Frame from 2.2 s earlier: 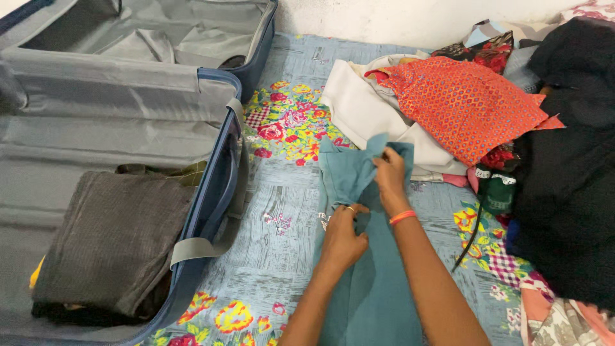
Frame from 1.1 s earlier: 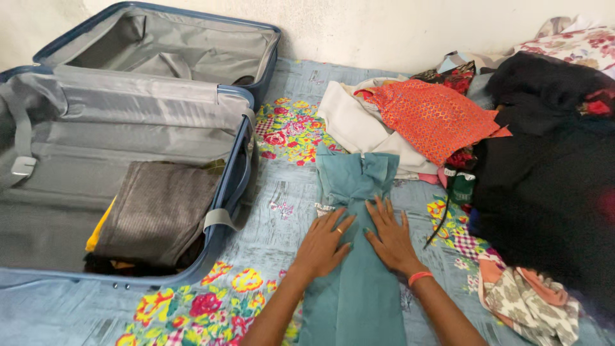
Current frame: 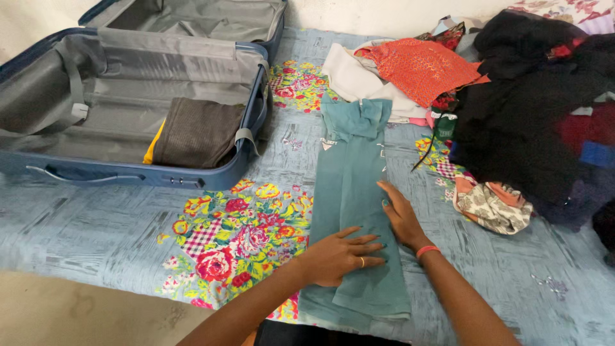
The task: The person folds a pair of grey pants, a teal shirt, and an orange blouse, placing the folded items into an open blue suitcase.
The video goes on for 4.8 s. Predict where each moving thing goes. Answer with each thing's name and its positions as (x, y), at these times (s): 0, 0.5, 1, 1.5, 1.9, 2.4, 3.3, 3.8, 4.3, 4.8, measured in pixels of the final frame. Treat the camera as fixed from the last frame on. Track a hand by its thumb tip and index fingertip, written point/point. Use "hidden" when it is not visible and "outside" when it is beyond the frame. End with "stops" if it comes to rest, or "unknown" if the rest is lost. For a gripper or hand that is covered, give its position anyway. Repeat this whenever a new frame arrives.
teal shirt: (353, 202) (353, 202) (353, 202) (353, 202) (353, 202) (353, 202) (352, 166) (354, 184) stops
left hand: (343, 274)/(381, 261) (346, 299)/(389, 278) (368, 254)/(382, 240) (336, 232)/(353, 213) (308, 219)/(332, 210) (307, 222)/(335, 211) (322, 183)/(328, 189) (319, 213)/(317, 210) (326, 205)/(334, 201) (326, 189)/(323, 183)
right hand: (384, 204)/(380, 183) (380, 207)/(379, 187) (378, 213)/(376, 189) (399, 227)/(391, 202) (404, 244)/(384, 220) (399, 254)/(368, 238) (383, 198)/(381, 203) (388, 224)/(390, 223) (387, 204)/(385, 199) (390, 195)/(383, 191)

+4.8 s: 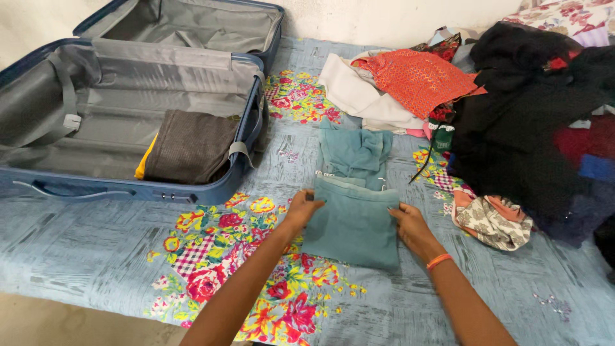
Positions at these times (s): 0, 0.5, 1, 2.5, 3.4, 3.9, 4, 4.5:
left hand: (324, 204)/(321, 197) (319, 195)/(317, 191) (317, 211)/(307, 202) (318, 191)/(312, 184) (303, 194)/(307, 180) (310, 221)/(342, 206) (309, 222)/(339, 212) (332, 194)/(335, 196)
right hand: (389, 210)/(382, 206) (385, 203)/(380, 200) (389, 208)/(390, 199) (389, 197)/(393, 199) (395, 202)/(392, 188) (390, 229)/(361, 209) (383, 231)/(362, 212) (386, 205)/(379, 209)

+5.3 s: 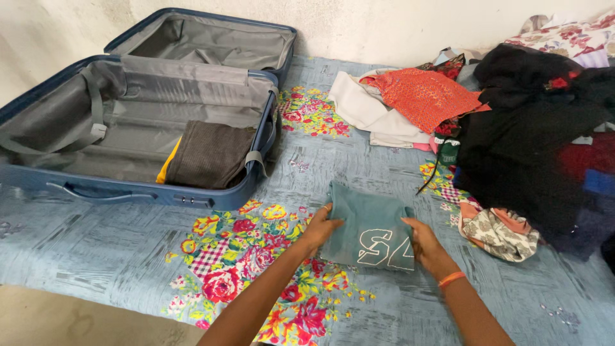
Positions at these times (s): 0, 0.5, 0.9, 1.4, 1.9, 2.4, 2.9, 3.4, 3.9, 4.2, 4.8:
teal shirt: (370, 228) (369, 229) (369, 231) (373, 233) (364, 235) (369, 227) (367, 218) (370, 222) (353, 199) (294, 168) (161, 124)
left hand: (341, 222)/(342, 207) (340, 233)/(339, 214) (339, 237)/(336, 220) (355, 239)/(362, 215) (339, 226)/(328, 199) (343, 195)/(342, 193) (314, 220)/(334, 221) (341, 220)/(330, 215) (324, 197)/(326, 183) (264, 166)/(268, 148) (131, 125)/(132, 102)
right hand: (403, 221)/(397, 224) (400, 230)/(396, 214) (401, 236)/(403, 224) (386, 232)/(395, 207) (382, 233)/(399, 210) (402, 212)/(399, 209) (431, 233)/(410, 226) (401, 220)/(398, 229) (387, 199)/(381, 198) (331, 165)/(323, 158) (195, 118)/(190, 113)

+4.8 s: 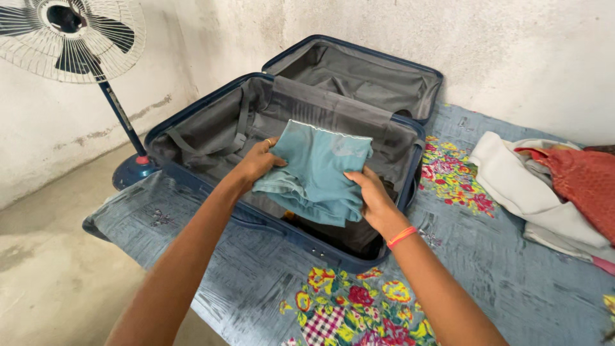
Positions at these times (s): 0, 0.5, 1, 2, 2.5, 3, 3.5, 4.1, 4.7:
teal shirt: (315, 173) (268, 167) (272, 183) (266, 189) stops
orange patterned blouse: (581, 183) (581, 183) (581, 183) (581, 183) (581, 183) (581, 183) (581, 183) (581, 183) outside
left hand: (284, 163)/(288, 139) (244, 158)/(253, 141) (244, 172)/(255, 151) (283, 172)/(281, 146) (354, 187)/(351, 154) (465, 222)/(466, 178) (547, 263)/(551, 221) (550, 286)/(561, 254) (565, 277)/(563, 238)
right hand: (347, 172)/(340, 163) (282, 172)/(284, 161) (284, 195)/(285, 188) (299, 181)/(310, 158) (391, 188)/(408, 155) (510, 232)/(529, 194) (593, 273)/(609, 238) (596, 273)/(588, 252) outside

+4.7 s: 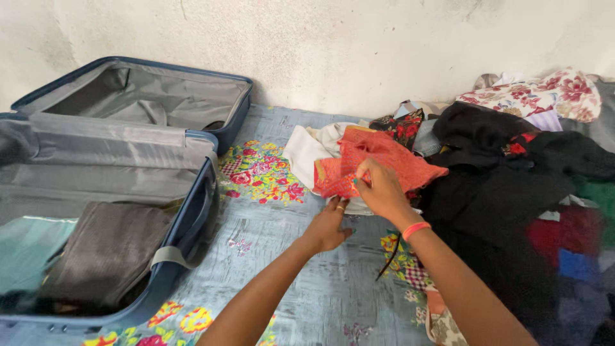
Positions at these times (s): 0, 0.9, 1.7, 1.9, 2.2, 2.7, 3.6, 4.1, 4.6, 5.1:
orange patterned blouse: (377, 163) (282, 236) (321, 190) (333, 161) (315, 272) outside (319, 330) (315, 334) stops
left hand: (351, 232)/(345, 199) (338, 296)/(313, 262) (229, 127)/(236, 110) (224, 122)/(235, 101) (234, 295)/(246, 288) outside (210, 257)/(201, 238) (277, 297)/(265, 262) (277, 300)/(261, 265) (260, 307)/(245, 272)
right hand: (359, 179)/(362, 176) (326, 146)/(312, 135) (440, 143)/(439, 132) (475, 141)/(477, 134) (446, 312)/(440, 306) outside/(440, 341) (256, 323)/(263, 283) (303, 292)/(295, 272) (357, 290)/(370, 263) (363, 296)/(382, 271)

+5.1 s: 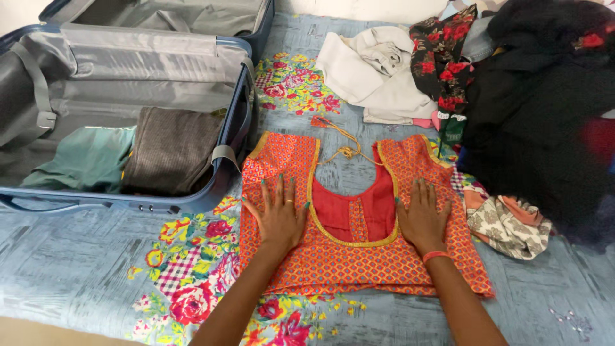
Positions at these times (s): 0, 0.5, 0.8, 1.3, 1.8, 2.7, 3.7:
left hand: (305, 207)/(289, 178) (326, 229)/(321, 201) (328, 252)/(323, 230) (316, 276)/(325, 264) (261, 277)/(269, 255) (293, 209)/(289, 187) (333, 215)/(331, 204)
right hand: (398, 201)/(418, 179) (361, 222)/(371, 194) (346, 229)/(347, 214) (336, 259)/(340, 251) (355, 280)/(346, 265) (301, 266)/(296, 240) (423, 209)/(421, 197)

